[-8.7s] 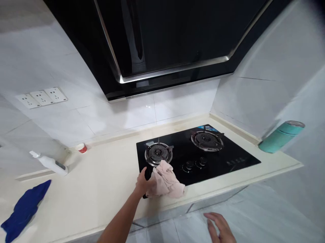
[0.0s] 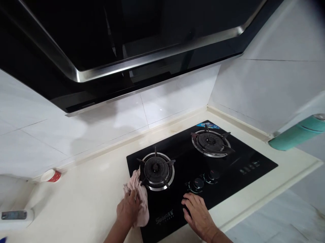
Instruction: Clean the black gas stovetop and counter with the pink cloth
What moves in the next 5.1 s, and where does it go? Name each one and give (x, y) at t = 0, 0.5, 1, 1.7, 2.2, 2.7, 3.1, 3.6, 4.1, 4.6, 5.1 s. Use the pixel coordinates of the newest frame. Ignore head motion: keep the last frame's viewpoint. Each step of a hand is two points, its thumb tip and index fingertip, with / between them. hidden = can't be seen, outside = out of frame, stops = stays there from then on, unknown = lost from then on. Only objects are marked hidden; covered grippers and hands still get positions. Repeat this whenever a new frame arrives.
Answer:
pink cloth: (138, 198) (168, 201) (172, 198) (241, 190) (211, 167) (207, 168) (201, 167) (190, 173) (189, 169) (184, 156) (169, 154)
left hand: (137, 203)/(137, 199) (171, 204)/(173, 205) (147, 205)/(150, 202) (150, 204)/(150, 197) (151, 204)/(150, 197) (152, 205)/(150, 199) (153, 205)/(150, 199) (154, 207)/(152, 200) stops
right hand: (187, 208)/(181, 204) (177, 226)/(171, 203) (178, 207)/(174, 191) (242, 187)/(240, 179) (211, 168)/(202, 163) (210, 181)/(207, 182) (203, 177)/(202, 177) (184, 188)/(186, 188) (186, 176)/(182, 176) (176, 158)/(169, 157) (157, 150)/(154, 148)

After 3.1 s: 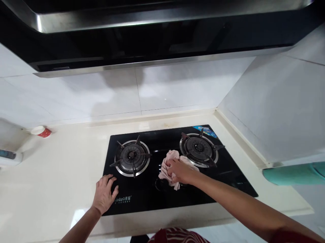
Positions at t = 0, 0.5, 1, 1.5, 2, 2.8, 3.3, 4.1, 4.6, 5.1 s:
pink cloth: (174, 169) (160, 170) (162, 166) (164, 153) (152, 146) (165, 153) (161, 155) (154, 143) (119, 140) (108, 158)
left hand: (116, 185)/(116, 179) (116, 187)/(117, 181) (115, 187)/(116, 181) (115, 188)/(116, 181) (114, 187)/(115, 181) (114, 186)/(115, 180) (114, 186)/(115, 180) (114, 191)/(117, 181) (116, 193)/(117, 182) (118, 194)/(118, 183)
right hand: (171, 178)/(171, 178) (148, 182)/(151, 182) (156, 172)/(153, 170) (155, 152)/(150, 148) (141, 138)/(139, 135) (156, 150)/(162, 139) (157, 150)/(157, 143) (153, 143)/(151, 136) (122, 141)/(116, 136) (113, 167)/(100, 163)

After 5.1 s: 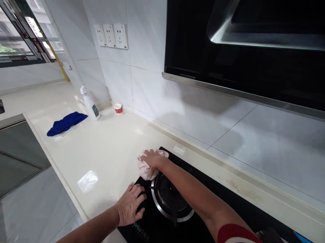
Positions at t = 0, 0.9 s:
pink cloth: (150, 164) (182, 158)
right hand: (150, 177)/(141, 162) (185, 164)/(182, 154)

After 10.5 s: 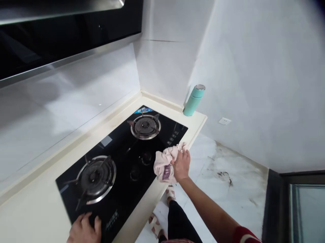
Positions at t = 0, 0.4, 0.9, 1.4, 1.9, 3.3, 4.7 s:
pink cloth: (168, 163) (132, 237) (122, 223) (130, 204) outside outside outside
left hand: (94, 216)/(91, 213) (99, 222)/(97, 216) (109, 233)/(99, 219) (143, 186)/(129, 175) (109, 234)/(101, 221) outside (126, 238)/(114, 227)
right hand: (173, 158)/(177, 151) (134, 235)/(131, 218) (126, 204)/(130, 187) (155, 182)/(156, 166) (157, 186)/(158, 168) (160, 187)/(160, 169) (157, 185)/(158, 168)

